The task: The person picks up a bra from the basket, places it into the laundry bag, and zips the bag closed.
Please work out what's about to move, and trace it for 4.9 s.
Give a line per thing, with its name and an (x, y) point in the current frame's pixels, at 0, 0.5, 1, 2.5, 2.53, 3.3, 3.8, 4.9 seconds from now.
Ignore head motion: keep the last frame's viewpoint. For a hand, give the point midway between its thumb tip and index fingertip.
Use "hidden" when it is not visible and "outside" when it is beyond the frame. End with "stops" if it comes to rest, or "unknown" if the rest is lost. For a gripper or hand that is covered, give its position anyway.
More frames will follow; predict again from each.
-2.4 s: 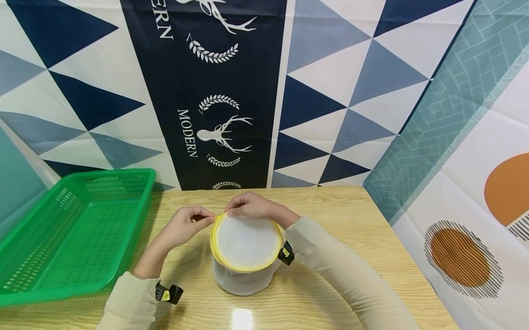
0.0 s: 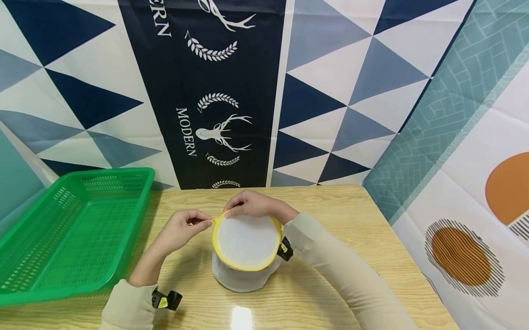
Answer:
left hand: (221, 223) (222, 221) (219, 227) (223, 216) (223, 216) (222, 210) (221, 210) (226, 209)
right hand: (233, 215) (230, 219) (236, 215) (232, 216) (232, 216) (240, 210) stops

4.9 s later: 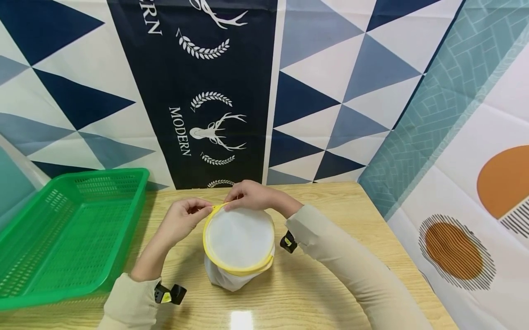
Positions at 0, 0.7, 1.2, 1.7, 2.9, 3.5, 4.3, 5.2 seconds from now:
left hand: (221, 209) (218, 211) (222, 202) (228, 203) (227, 201) (233, 202) (237, 201) (236, 198)
right hand: (233, 209) (234, 206) (233, 204) (235, 207) (239, 204) (239, 202) (249, 207) (254, 206)

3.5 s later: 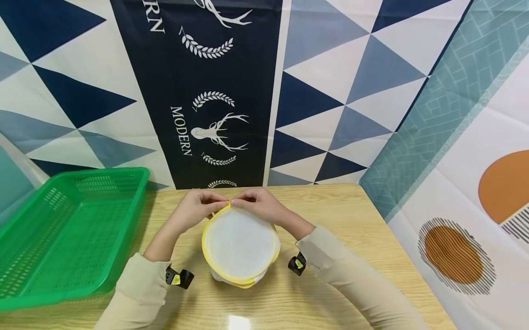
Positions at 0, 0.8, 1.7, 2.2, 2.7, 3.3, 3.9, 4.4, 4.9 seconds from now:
left hand: (235, 203) (238, 202) (238, 199) (240, 200) (239, 204) (240, 206) (239, 205) (246, 207) (227, 200)
right hand: (241, 203) (251, 209) (256, 208) (250, 207) (248, 213) (248, 214) (248, 211) (248, 215) (264, 211)

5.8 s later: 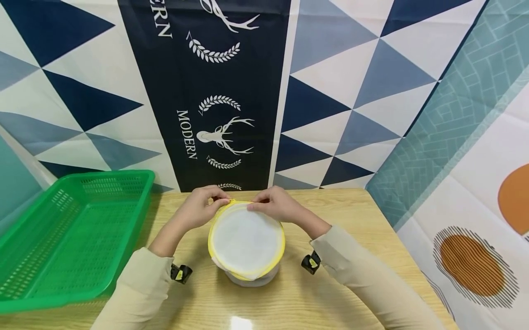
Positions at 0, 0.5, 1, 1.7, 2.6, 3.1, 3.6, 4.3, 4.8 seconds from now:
white mesh laundry bag with yellow rim: (246, 243) (250, 243) (252, 244) (256, 245) (257, 245) (257, 244) (257, 243) stops
left hand: (239, 203) (244, 203) (243, 205) (240, 208) (237, 210) (235, 210) (231, 209) (226, 208) (223, 209)
right hand: (257, 208) (255, 205) (259, 206) (260, 207) (261, 207) (263, 205) (265, 204) (267, 203) (270, 201)

